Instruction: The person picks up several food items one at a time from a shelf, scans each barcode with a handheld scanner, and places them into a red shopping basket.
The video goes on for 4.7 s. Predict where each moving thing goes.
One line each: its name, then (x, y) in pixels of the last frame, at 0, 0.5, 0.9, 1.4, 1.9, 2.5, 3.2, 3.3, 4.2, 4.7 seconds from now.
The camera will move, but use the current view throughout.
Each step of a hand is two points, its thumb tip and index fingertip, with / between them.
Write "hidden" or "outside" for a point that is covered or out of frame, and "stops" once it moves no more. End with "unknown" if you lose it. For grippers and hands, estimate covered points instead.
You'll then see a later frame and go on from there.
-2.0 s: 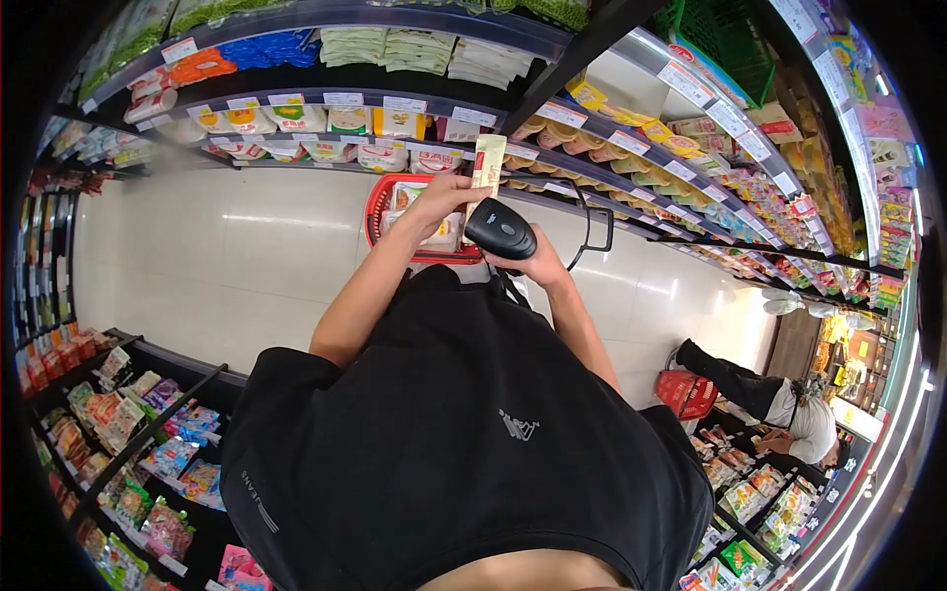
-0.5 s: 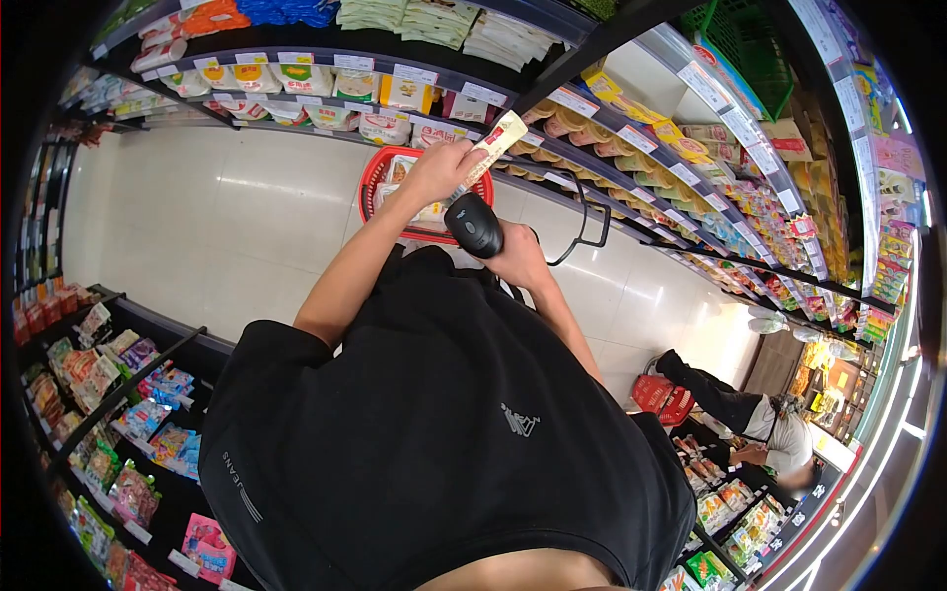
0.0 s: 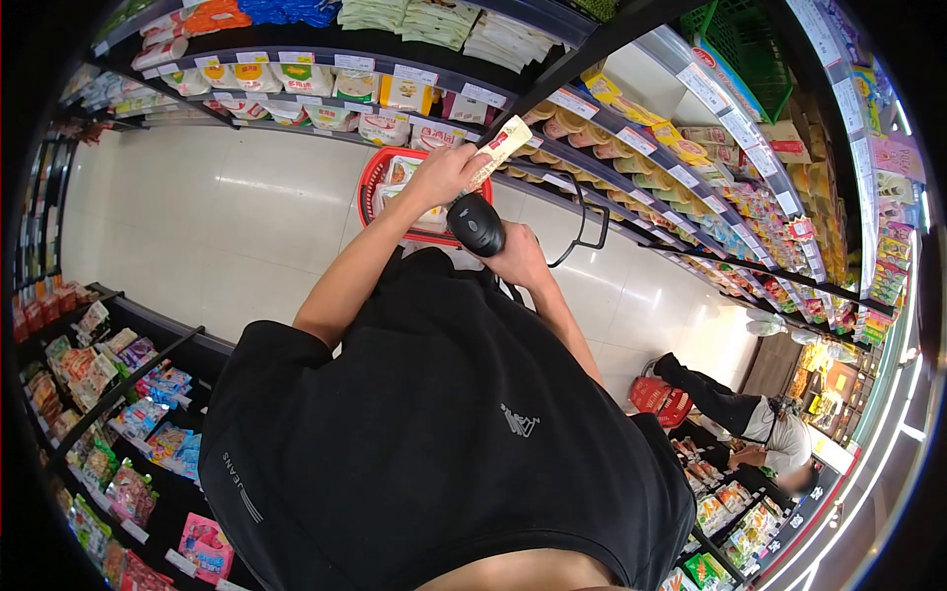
black handheld barcode scanner: (476, 225) (561, 205) (530, 195) (537, 206) (582, 235) (642, 253) (648, 253) (654, 250) (687, 258) (675, 234)
long cream and red sachet: (496, 152) (504, 206) (468, 201) (468, 201) hidden hidden hidden hidden hidden hidden
long cream and red sachet: hidden hidden hidden hidden hidden (730, 162) (743, 176) (750, 205) (652, 228) (671, 208)
left hand: (488, 157)/(472, 167) (494, 193)/(491, 193) (471, 175)/(459, 175) (466, 179)/(458, 173) (568, 161)/(551, 178) (729, 182)/(720, 157) (729, 186)/(739, 186) (745, 206)/(755, 198) (673, 208)/(664, 199) (642, 209)/(632, 219)
right hand: (475, 250)/(485, 235) (535, 222)/(543, 211) (514, 210)/(526, 199) (526, 219)/(545, 199) (572, 255)/(589, 231) (632, 265)/(639, 260) (640, 267)/(646, 262) (647, 264)/(652, 258) (684, 289)/(661, 250) (666, 259)/(652, 214)

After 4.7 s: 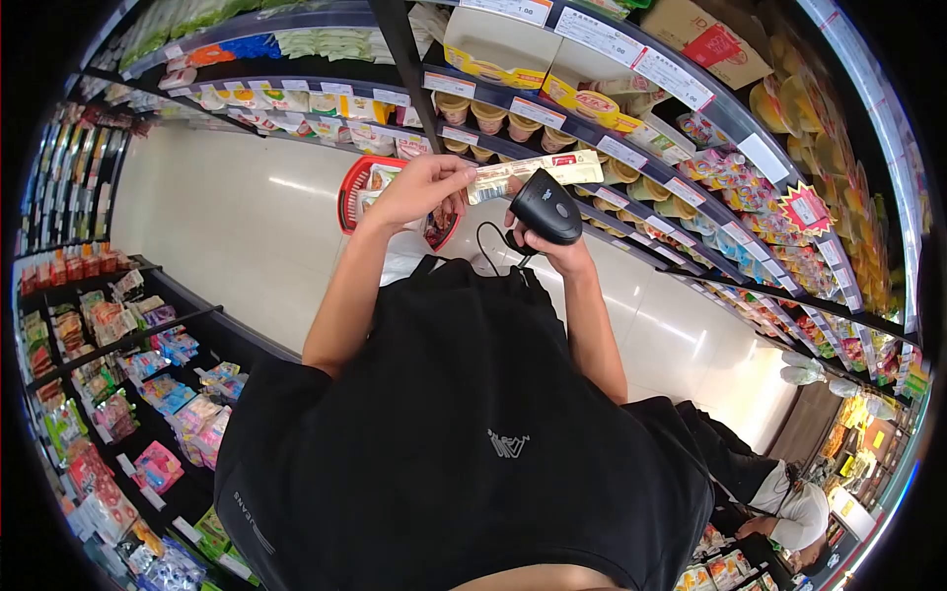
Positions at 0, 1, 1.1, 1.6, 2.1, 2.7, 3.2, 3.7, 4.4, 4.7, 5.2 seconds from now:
black handheld barcode scanner: (546, 208) (544, 212) (554, 212) (518, 231) (514, 237) (567, 205) (498, 250) (576, 217) (539, 209) (523, 213) (460, 225)
long cream and red sachet: (533, 173) (543, 174) (550, 174) (549, 185) (534, 192) (519, 194) (532, 214) (530, 199) (476, 190) (460, 157) (472, 153)
left hand: (472, 176)/(471, 192) (488, 192)/(484, 198) (489, 190)/(483, 197) (481, 195)/(473, 202) (467, 192)/(458, 204) (466, 206)/(456, 218) (477, 208)/(475, 217) (470, 202)/(462, 212) (462, 190)/(455, 199) (439, 165)/(437, 174) (453, 166)/(447, 172)
right hand: (521, 241)/(515, 186) (509, 223)/(526, 195) (518, 225)/(535, 201) (490, 263)/(504, 198) (480, 267)/(493, 203) (529, 222)/(546, 189) (471, 286)/(479, 205) (536, 241)/(556, 200) (499, 226)/(511, 200) (489, 226)/(495, 205) (442, 254)/(459, 241)

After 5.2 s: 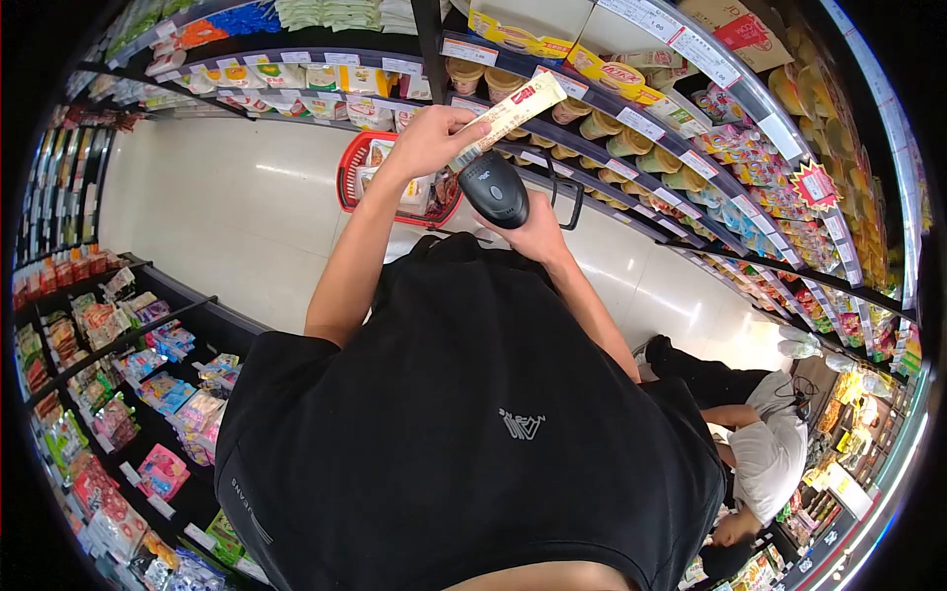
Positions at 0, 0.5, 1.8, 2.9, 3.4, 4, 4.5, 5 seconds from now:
black handheld barcode scanner: (494, 189) (492, 193) (447, 171) (486, 169) (631, 130) (667, 84) (664, 95) (656, 110)
left hand: (488, 129)/(478, 136) (490, 135)/(480, 145) (370, 189)/(373, 192) (370, 159)/(371, 165) (402, 150)/(403, 153) unknown
right hand: (477, 219)/(491, 206) (477, 223)/(491, 212) (432, 193)/(449, 184) (461, 182)/(485, 187) (604, 137)/(641, 128) (653, 97)/(672, 84) (659, 114)/(674, 99) (650, 130)/(686, 88)

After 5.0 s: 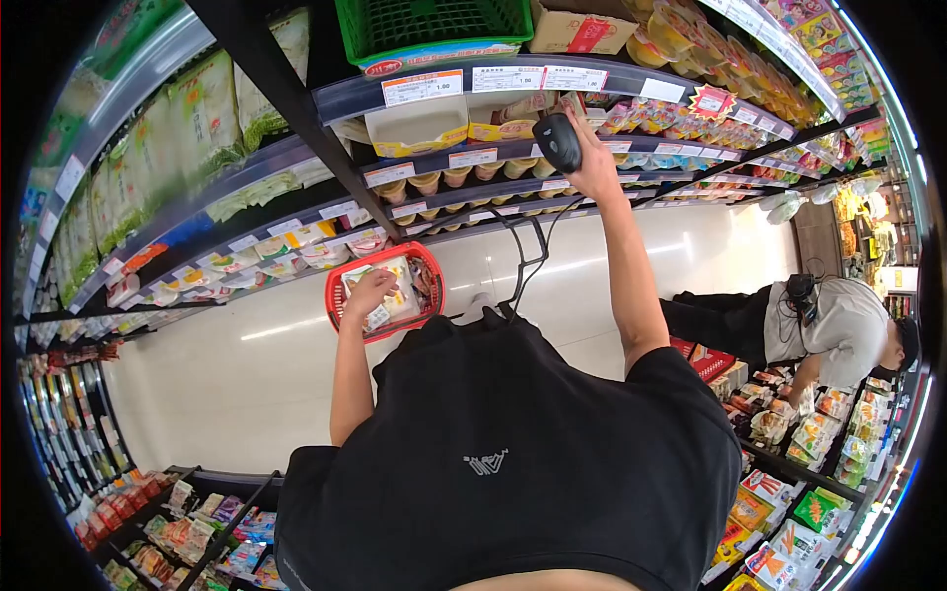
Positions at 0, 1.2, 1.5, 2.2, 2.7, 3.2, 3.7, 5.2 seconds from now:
black handheld barcode scanner: (558, 142) (457, 249) (426, 282) (389, 305) (378, 310) (367, 318) (368, 297) (350, 336)
long cream and red sachet: (571, 108) (408, 239) (359, 280) (367, 316) (360, 301) (356, 294) (345, 306) (324, 276)
left hand: (394, 278)/(394, 279) (373, 257)/(384, 257) (356, 289)/(352, 276) (357, 347)/(360, 323) (349, 327)/(353, 325) (339, 322)/(343, 318) (328, 330)/(331, 323) (319, 296)/(319, 297)
right hand: (562, 160)/(569, 109) (441, 271)/(436, 251) (416, 305)/(410, 291) (383, 328)/(370, 306) (369, 346)/(357, 305) (361, 353)/(347, 302) (359, 328)/(358, 291) (351, 364)/(352, 337)

